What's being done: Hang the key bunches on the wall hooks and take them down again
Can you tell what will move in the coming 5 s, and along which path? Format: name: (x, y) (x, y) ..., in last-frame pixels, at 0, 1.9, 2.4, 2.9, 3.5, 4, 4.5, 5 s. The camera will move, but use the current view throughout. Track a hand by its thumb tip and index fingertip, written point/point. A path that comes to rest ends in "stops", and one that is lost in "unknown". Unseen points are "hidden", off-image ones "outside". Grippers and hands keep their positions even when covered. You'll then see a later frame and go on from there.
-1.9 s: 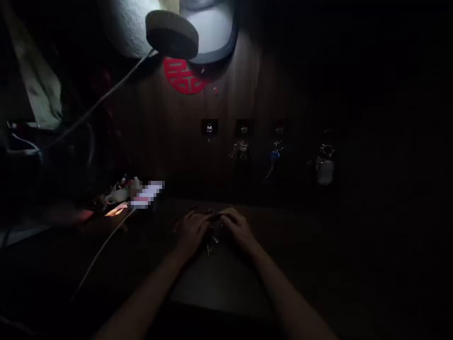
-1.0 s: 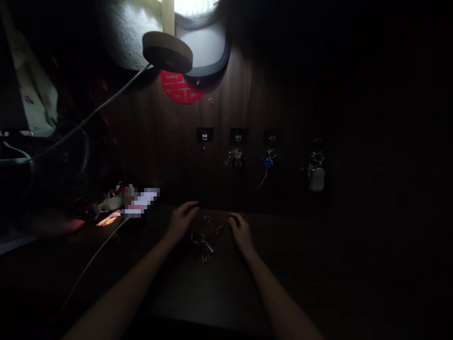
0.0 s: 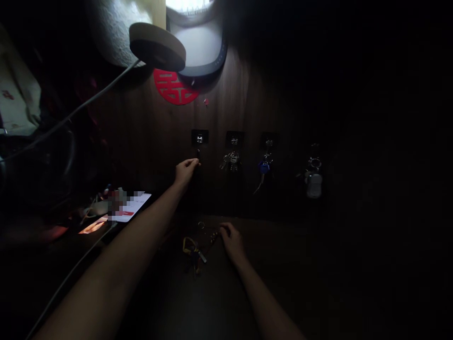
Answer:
key with yellow cord loop: (191, 252) (191, 252) (191, 252) (191, 252) (191, 252) (191, 252) (191, 252) (202, 248)
right hand: (222, 227)/(218, 226) (217, 227)/(214, 230) (218, 227)/(214, 230) (218, 228)/(214, 230) (218, 229)/(213, 229) (217, 239)/(208, 232) (227, 236)/(218, 233) (242, 228)/(234, 223)

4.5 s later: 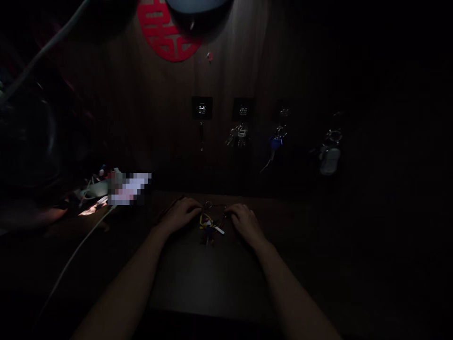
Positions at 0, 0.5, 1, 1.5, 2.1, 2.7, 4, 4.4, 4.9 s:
key with yellow cord loop: (206, 227) (209, 228) (197, 228) stops
left hand: (201, 209)/(204, 210) (209, 221)/(209, 222) (194, 209)/(190, 217) (211, 214)/(214, 213) (227, 227)/(227, 225) (209, 191)/(215, 194) (203, 132)/(201, 129) (202, 146)/(197, 137) (195, 177)/(192, 174)
right hand: (233, 215)/(223, 212) (249, 207)/(240, 202) (238, 232)/(231, 225) (237, 230)/(234, 231) (231, 224)/(230, 224) (234, 211)/(228, 209) stops

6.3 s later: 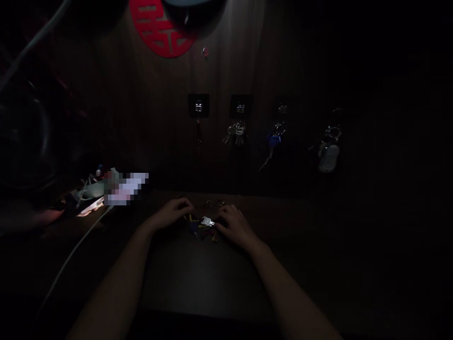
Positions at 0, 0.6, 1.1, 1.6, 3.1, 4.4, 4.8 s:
key with yellow cord loop: (195, 226) (199, 215) (208, 212) (208, 204) (189, 138) (196, 133) (197, 136)
left hand: (193, 209)/(193, 212) (196, 200)/(194, 203) (208, 205)/(211, 207) unknown
right hand: (216, 225)/(214, 220) (223, 213)/(221, 211) (218, 208)/(214, 207) (222, 202)/(221, 203) (227, 205)/(221, 206) stops

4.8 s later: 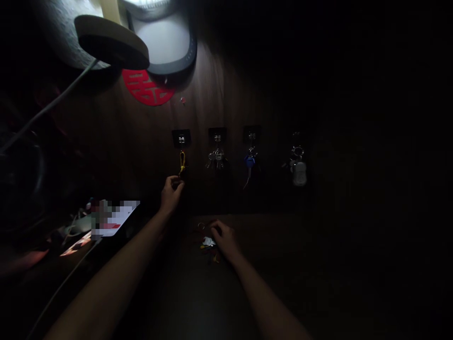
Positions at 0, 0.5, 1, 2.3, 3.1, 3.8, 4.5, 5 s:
key with beaded cord: hidden hidden hidden (212, 228) (213, 225) (205, 220) (198, 216) (190, 172)
left hand: (182, 183)/(179, 178) (167, 207)/(164, 203) (142, 215)/(141, 212) (190, 239)/(192, 239) (191, 226)/(191, 230) (188, 223)/(198, 222) (190, 220)/(191, 226) (190, 166)/(188, 171)
right hand: (213, 228)/(208, 230) (212, 228)/(208, 230) (215, 225)/(211, 226) (216, 229)/(215, 223) (216, 227)/(214, 223) (213, 222)/(211, 215) (210, 225)/(209, 214) (213, 228)/(214, 216)

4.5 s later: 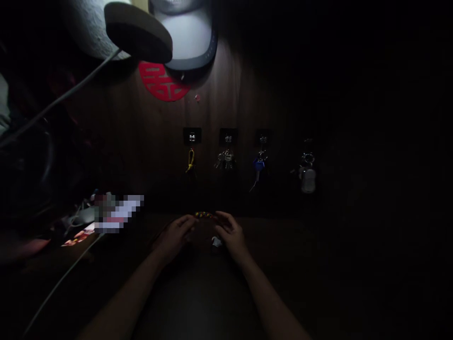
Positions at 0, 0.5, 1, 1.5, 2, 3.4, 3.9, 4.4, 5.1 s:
key with beaded cord: (204, 216) (200, 170) (200, 156) (195, 160) (197, 164) stops
silver key with red cord: (216, 242) (216, 242) (216, 242) (216, 242) (216, 242) (216, 242) hidden hidden (219, 227)
left hand: (197, 219)/(198, 225) (201, 165)/(198, 170) (198, 145)/(196, 147) (191, 144)/(190, 150) (190, 170)/(192, 169) (208, 258)/(211, 249) (202, 244)/(202, 247) (203, 233)/(203, 225) (206, 235)/(210, 231)
right hand: (216, 226)/(216, 214) (218, 229)/(219, 217) (219, 231)/(219, 217) (219, 232)/(217, 218) (218, 232)/(216, 220) (231, 224)/(228, 217) (207, 241)/(204, 237) (206, 238)/(203, 239) (226, 216)/(224, 219)

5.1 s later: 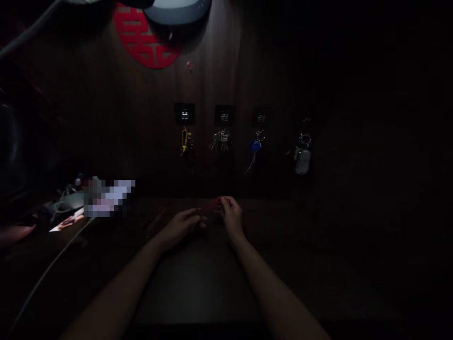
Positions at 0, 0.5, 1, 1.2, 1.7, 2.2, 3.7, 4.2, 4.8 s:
silver key with red cord: (214, 208) (213, 209) (217, 205) (204, 193) (186, 139) (187, 135) (186, 140) stops
thin reddish-brown stick-like item: (157, 216) (157, 216) (157, 216) (157, 216) (157, 216) (157, 216) (157, 216) (159, 209) (198, 208)
left hand: (201, 216)/(205, 212) (197, 217)/(204, 209) (197, 217)/(198, 204) (192, 211)/(192, 202) (185, 206)/(188, 202) (186, 207)/(189, 204) (188, 212)/(190, 210) (162, 209)/(156, 208) (196, 213)/(196, 214)
right hand: (221, 197)/(219, 201) (223, 196)/(220, 199) (217, 195)/(217, 198) (202, 187)/(203, 189) (183, 131)/(184, 133) (184, 125)/(184, 126) (233, 227)/(227, 223) (232, 224)/(225, 222) (224, 223)/(218, 221)

